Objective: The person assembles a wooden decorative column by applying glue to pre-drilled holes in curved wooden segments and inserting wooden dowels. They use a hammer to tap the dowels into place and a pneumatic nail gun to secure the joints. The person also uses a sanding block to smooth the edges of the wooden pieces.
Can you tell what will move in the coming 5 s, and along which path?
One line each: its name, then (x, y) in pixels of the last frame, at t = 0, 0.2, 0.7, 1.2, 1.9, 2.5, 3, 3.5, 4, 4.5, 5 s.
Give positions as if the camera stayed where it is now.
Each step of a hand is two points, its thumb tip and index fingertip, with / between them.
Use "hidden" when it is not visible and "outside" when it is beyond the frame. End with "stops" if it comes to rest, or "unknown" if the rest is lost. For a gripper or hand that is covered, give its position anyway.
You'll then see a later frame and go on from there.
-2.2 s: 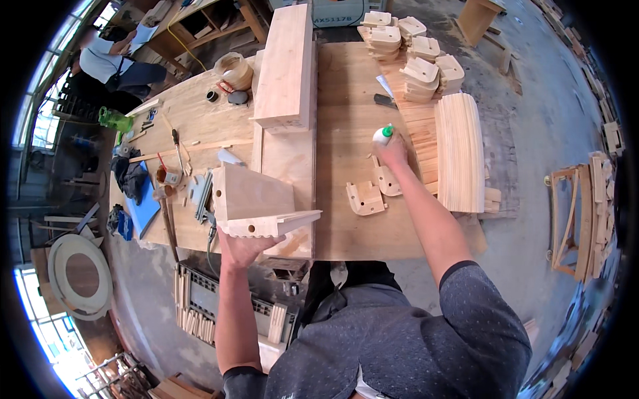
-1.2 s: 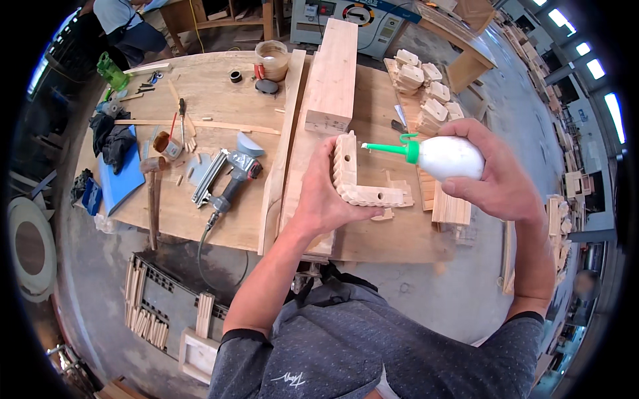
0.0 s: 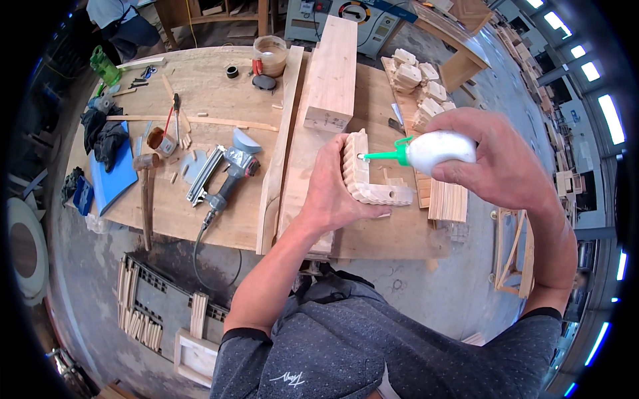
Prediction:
white glue bottle with green nozzle: (435, 151) (437, 150) (442, 171) (473, 209) (476, 207) (487, 176) (393, 143) (378, 146) stops
fluted L-shaped wooden column: (361, 183) (361, 181) (361, 182) (355, 182) (355, 182) (352, 182) (310, 174) (327, 171) stops
left hand: (383, 207)/(350, 134) (384, 208)/(351, 134) (386, 209)/(348, 134) (383, 207)/(346, 134) (382, 206)/(345, 134) (378, 210)/(341, 134) (340, 204)/(301, 129) (200, 194)/(190, 192) (178, 176)/(176, 174) (207, 155)/(208, 157) (328, 136)/(332, 127)
right hand: (441, 170)/(436, 134) (439, 166)/(433, 133) (437, 184)/(436, 151) (463, 227)/(463, 191) (466, 223)/(464, 187) (463, 197)/(463, 156) (388, 149)/(390, 137) (383, 154)/(394, 143) (412, 235)/(423, 225) (393, 234)/(402, 221) (404, 215)/(414, 201)

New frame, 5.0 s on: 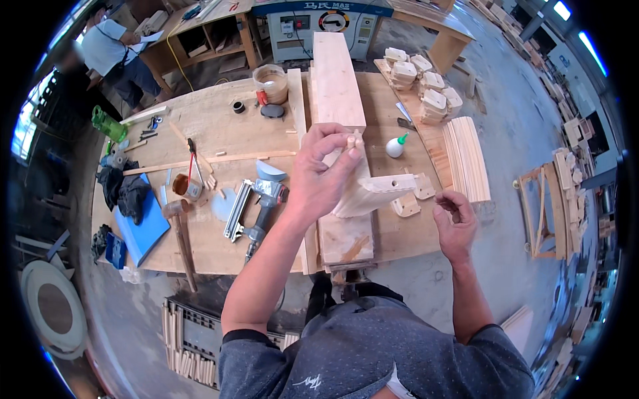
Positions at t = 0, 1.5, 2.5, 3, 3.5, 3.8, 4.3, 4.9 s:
fluted L-shaped wooden column: (364, 190) (364, 190) (364, 190) (364, 190) (364, 190) (364, 190) (364, 181) (365, 176)
small wooden dowel: (350, 141) hidden (363, 146) stops
small wooden dowel: (357, 144) (335, 153) hidden hidden hidden (401, 183) stops
wooden-handled hammer: (181, 227) (181, 227) (182, 223) (180, 227) (252, 167) (523, 138) (453, 129) (428, 92)
left hand: (356, 153)/(357, 143) (344, 160)/(345, 152) (195, 264)/(175, 264) (199, 262)/(196, 263) (314, 275)/(307, 272) (398, 246)/(334, 182) (380, 199)/(347, 140) (381, 200)/(352, 141)
right hand: (436, 208)/(442, 193) (374, 151)/(374, 144) (404, 179)/(410, 176) (416, 179)/(421, 175) (362, 265)/(362, 188) (497, 199)/(506, 139) (476, 185)/(473, 137) (459, 141)/(457, 87)

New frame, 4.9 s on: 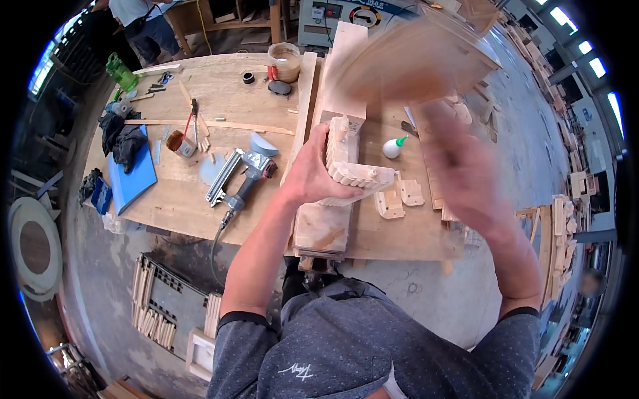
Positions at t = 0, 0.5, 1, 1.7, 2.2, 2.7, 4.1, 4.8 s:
fluted L-shaped wooden column: (347, 165) (338, 170) (324, 168) (339, 200) (348, 167) (368, 156) (364, 164) (362, 164)
small wooden dowel: (342, 127) (342, 127) (348, 141) hidden hidden hidden hidden hidden
wooden-handled hammer: (419, 85) (428, 96) (368, 194) stops
rounded wooden end cap with holes: (389, 204) (389, 204) (389, 204) (413, 187) (433, 141) (407, 124) (433, 110) (423, 112)
left hand: (358, 192)/(342, 127) (350, 190)/(336, 129) (342, 198)/(332, 135) (322, 219)/(276, 171) (367, 196)/(334, 128) (385, 176)/(361, 112) (395, 169)/(368, 111) (390, 172)/(364, 113)
right hand: (444, 142)/(452, 86) (431, 146)/(433, 109) (376, 202)/(379, 189) (413, 192)/(421, 176) (466, 159)/(431, 139) (436, 155)/(420, 120) (454, 154)/(449, 125) (442, 162)/(439, 119)

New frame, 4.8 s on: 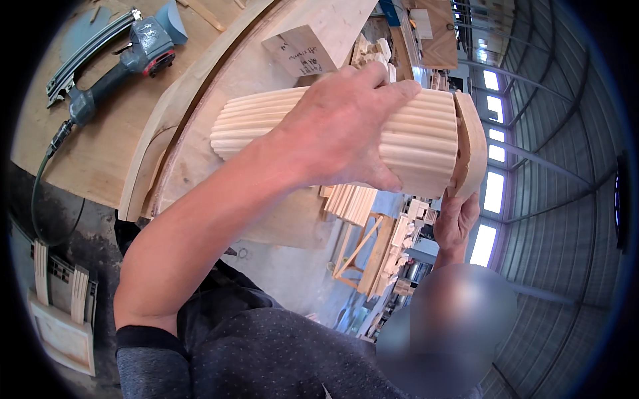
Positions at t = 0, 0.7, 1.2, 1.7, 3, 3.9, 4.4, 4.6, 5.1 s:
fluted L-shaped wooden column: (339, 135) (409, 142) (351, 119) (330, 122) (371, 174) (338, 154) (381, 183) (372, 217) (346, 235)
rounded wooden end cap with holes: (470, 146) (458, 153) (425, 148) (440, 154) (424, 129) (429, 114) (477, 147) (471, 171) (451, 184)
left hand: (383, 171)/(410, 86) (452, 168)/(450, 69) (378, 212)/(373, 57) (361, 195)/(366, 78) (378, 181)/(450, 111) (353, 156)/(359, 52) (399, 186)/(398, 68) (414, 224)/(402, 96) (399, 247)/(376, 120)
right hand: (451, 199)/(460, 154) (399, 204)/(449, 153) (519, 174)/(533, 118) (473, 89)/(466, 31) (446, 92)/(410, 78) (460, 128)/(455, 69) (442, 170)/(461, 96) (437, 205)/(453, 111) (422, 224)/(432, 122)

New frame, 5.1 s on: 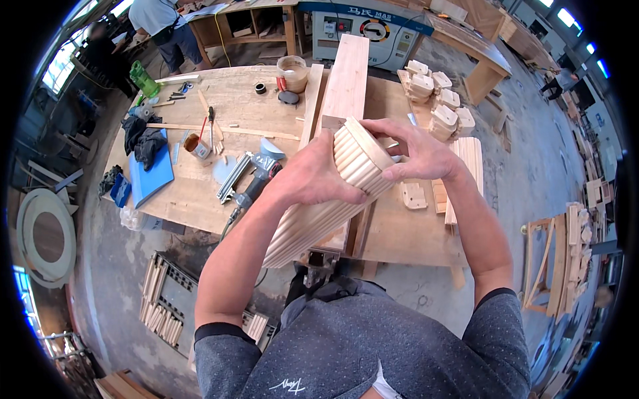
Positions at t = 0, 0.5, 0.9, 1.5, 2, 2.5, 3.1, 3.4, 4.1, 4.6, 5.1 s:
fluted L-shaped wooden column: (321, 201) (328, 213) (344, 218) (361, 230) (358, 231) (356, 238) (353, 240) (354, 240) (353, 231) (333, 231) (310, 207)
small wooden dowel: hidden hidden hidden hidden hidden hidden hidden hidden hidden (403, 229) (367, 225)
rounded wooden end cap with holes: (371, 145) (383, 159) (397, 191) (407, 224) (401, 233) (399, 243) (397, 248) (401, 247) (401, 240) (411, 236) (446, 194)
left hand: (364, 200)/(337, 146) (371, 212)/(350, 154) (374, 233)/(362, 175) (368, 258)/(374, 197) (364, 262)/(373, 203) (354, 271)/(368, 210) (352, 270)/(367, 214) (353, 271)/(370, 215) (358, 262)/(375, 209) (362, 259)/(377, 211) (334, 228)/(339, 186)
right hand: (385, 180)/(362, 121) (394, 195)/(375, 135) (399, 229)/(379, 155) (402, 257)/(395, 195) (398, 264)/(393, 200) (395, 272)/(388, 214) (393, 273)/(390, 220) (395, 272)/(391, 221) (396, 269)/(395, 215) (405, 266)/(407, 217) (454, 213)/(452, 163)

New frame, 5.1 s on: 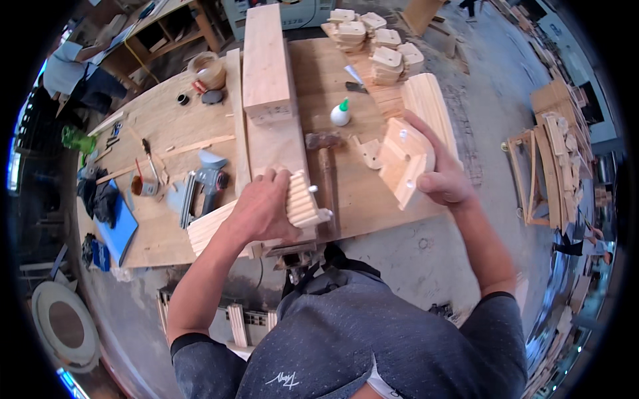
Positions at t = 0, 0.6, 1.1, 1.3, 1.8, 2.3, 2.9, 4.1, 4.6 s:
fluted L-shaped wooden column: (262, 214) (228, 184) (222, 187) stops
small wooden dowel: (313, 189) (238, 140) (236, 135) (236, 135) (236, 135) (236, 135) (236, 135) hidden hidden
small wooden dowel: (326, 217) (261, 154) (255, 149) (255, 149) (255, 149) (255, 149) (255, 149) hidden hidden
rounded wooden end cap with holes: (405, 162) (358, 161) (268, 194) (215, 219) (177, 233) (189, 220) (186, 220) (224, 209) (207, 184)
folded blue sandpaper: (212, 158) (212, 158) (212, 158) (212, 158) (217, 147) (147, 203) (218, 214) (228, 187) (273, 215)
left hand: (294, 229)/(284, 182) (240, 177)/(226, 150) (241, 210)/(243, 197) (204, 227)/(210, 215) (174, 239)/(173, 229) (183, 223)/(182, 213) (177, 223)/(176, 203) (205, 207)/(207, 180) (190, 187)/(196, 169)
right hand: (420, 186)/(404, 120) (396, 158)/(344, 131) (285, 178)/(266, 181) (220, 194)/(223, 197) (219, 143)/(223, 138) (160, 205)/(145, 194) (248, 225)/(220, 208) (265, 209)/(228, 184) (288, 235)/(257, 207)

